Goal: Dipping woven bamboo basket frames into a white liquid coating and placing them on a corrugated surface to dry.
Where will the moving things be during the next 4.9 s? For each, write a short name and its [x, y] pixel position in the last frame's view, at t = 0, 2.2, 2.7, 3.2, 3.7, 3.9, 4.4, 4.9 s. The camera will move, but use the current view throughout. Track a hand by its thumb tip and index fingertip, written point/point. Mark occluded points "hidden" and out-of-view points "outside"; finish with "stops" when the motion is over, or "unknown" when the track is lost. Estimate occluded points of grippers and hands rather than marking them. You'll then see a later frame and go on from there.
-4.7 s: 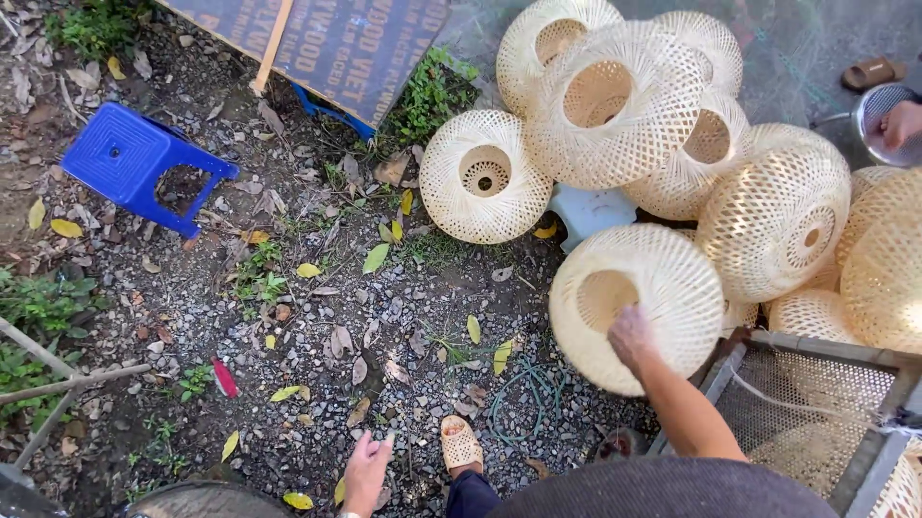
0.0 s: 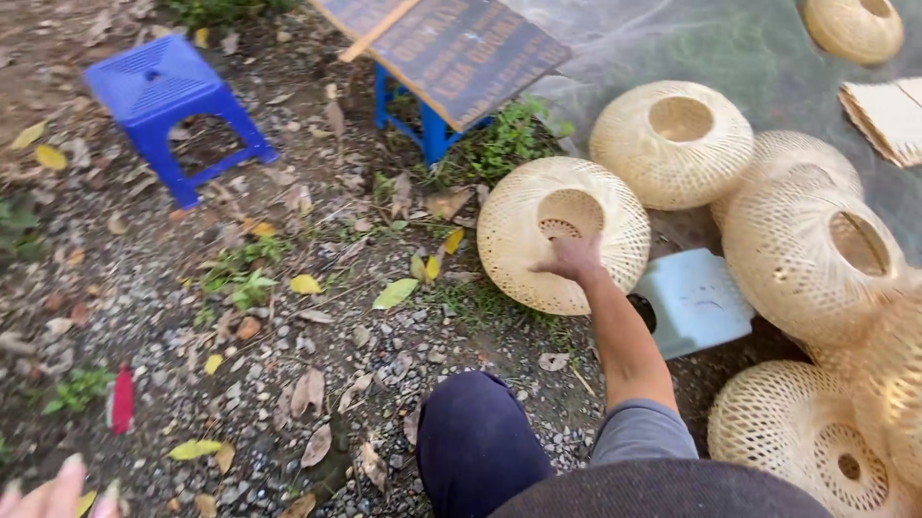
woven bamboo basket frame: [562, 235] hidden outside outside stops
woven bamboo basket frame: [671, 142] hidden hidden [101, 298] hidden hidden hidden outside

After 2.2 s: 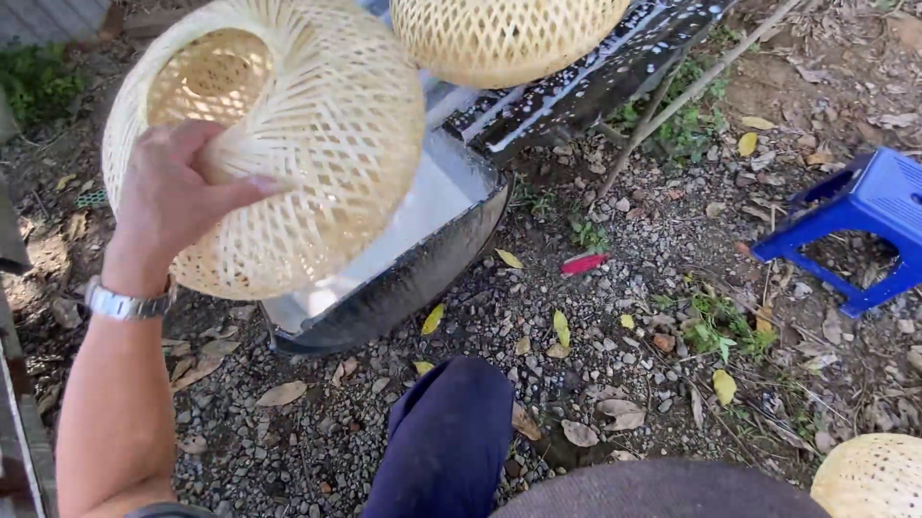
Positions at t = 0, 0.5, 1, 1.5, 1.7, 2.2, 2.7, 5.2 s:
woven bamboo basket frame: [265, 144] [356, 198] [355, 216] stops
woven bamboo basket frame: hidden hidden [674, 225] [226, 148] [121, 135] [149, 36] [238, 62] hidden
left hand: [272, 187]/[236, 141] [388, 206]/[357, 167] [525, 384]/[613, 338] [357, 312]/[357, 293] [263, 303]/[246, 266] [295, 184]/[252, 128] [318, 170]/[288, 118] unknown

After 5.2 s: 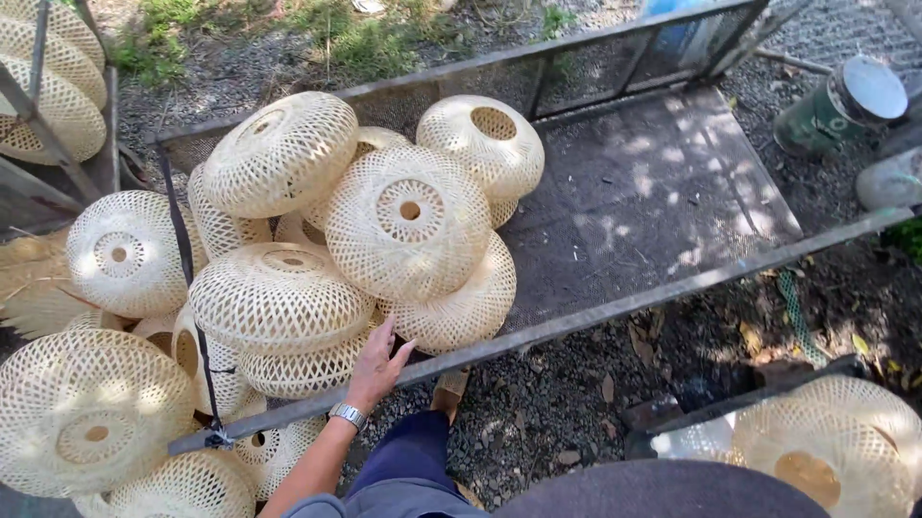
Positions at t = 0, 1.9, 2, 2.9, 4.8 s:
woven bamboo basket frame: [408, 223] [835, 282] [861, 272] [822, 292] hidden
woven bamboo basket frame: [281, 154] hidden hidden [767, 317] hidden
woven bamboo basket frame: [480, 147] [480, 147] [480, 147] [480, 147] [774, 238]
right hand: [568, 474]/[584, 443] [759, 298]/[748, 298] [784, 322]/[737, 314] [742, 372]/[751, 381] [711, 283]/[754, 254]

